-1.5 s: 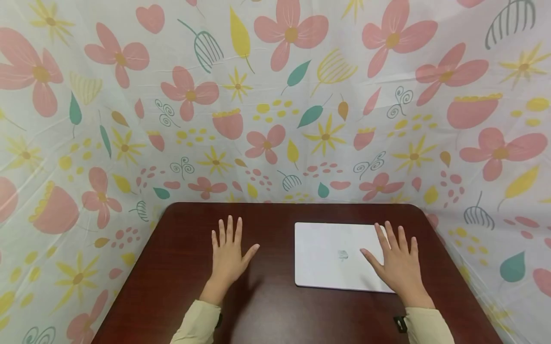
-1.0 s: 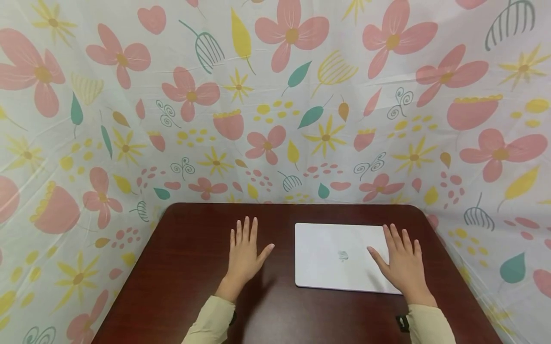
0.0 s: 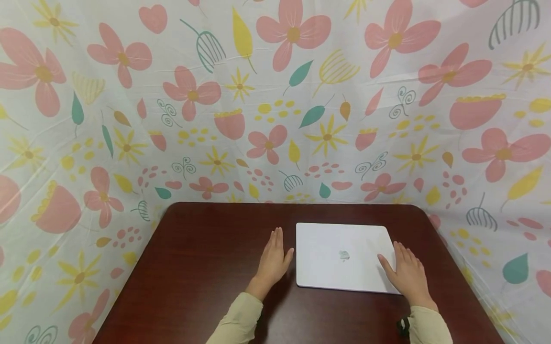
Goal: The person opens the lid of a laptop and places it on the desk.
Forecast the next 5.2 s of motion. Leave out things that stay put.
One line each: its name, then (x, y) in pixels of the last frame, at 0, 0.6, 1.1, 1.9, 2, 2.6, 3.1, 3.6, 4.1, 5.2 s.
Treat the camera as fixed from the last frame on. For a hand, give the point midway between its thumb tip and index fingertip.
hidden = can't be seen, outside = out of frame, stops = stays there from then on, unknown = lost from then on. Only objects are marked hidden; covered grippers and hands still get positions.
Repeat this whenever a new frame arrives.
silver laptop: (344, 257) (344, 257) (345, 257) (340, 257) (338, 257) (327, 256) (319, 256) (308, 255) (299, 255) (288, 255)
left hand: (295, 238) (299, 248) (305, 254) (305, 257) (303, 257) (293, 256) (284, 256) (274, 256) (265, 256) (255, 256)
right hand: (396, 251) (399, 258) (397, 259) (390, 258) (388, 257) (377, 257) (370, 256) (360, 256) (350, 256) (338, 260)

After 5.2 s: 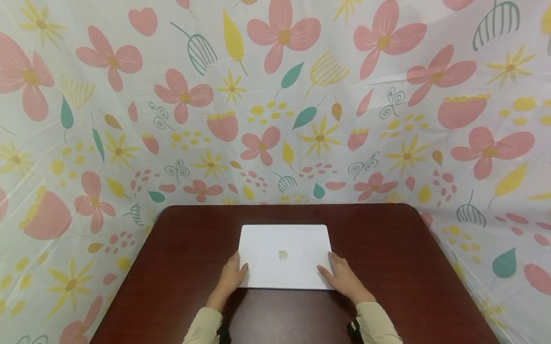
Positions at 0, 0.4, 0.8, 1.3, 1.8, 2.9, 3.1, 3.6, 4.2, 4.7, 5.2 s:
silver laptop: (283, 256) (284, 256) (284, 256) (284, 256) (284, 256) (284, 256) (284, 256) (284, 257) (284, 255) (285, 250) (285, 243)
left hand: (250, 258) (251, 263) (251, 270) (251, 274) stops
right hand: (333, 259) (334, 267) (332, 278) (337, 279) (338, 279) (343, 274) (342, 271) (342, 265) (341, 243) (339, 215) (339, 195)

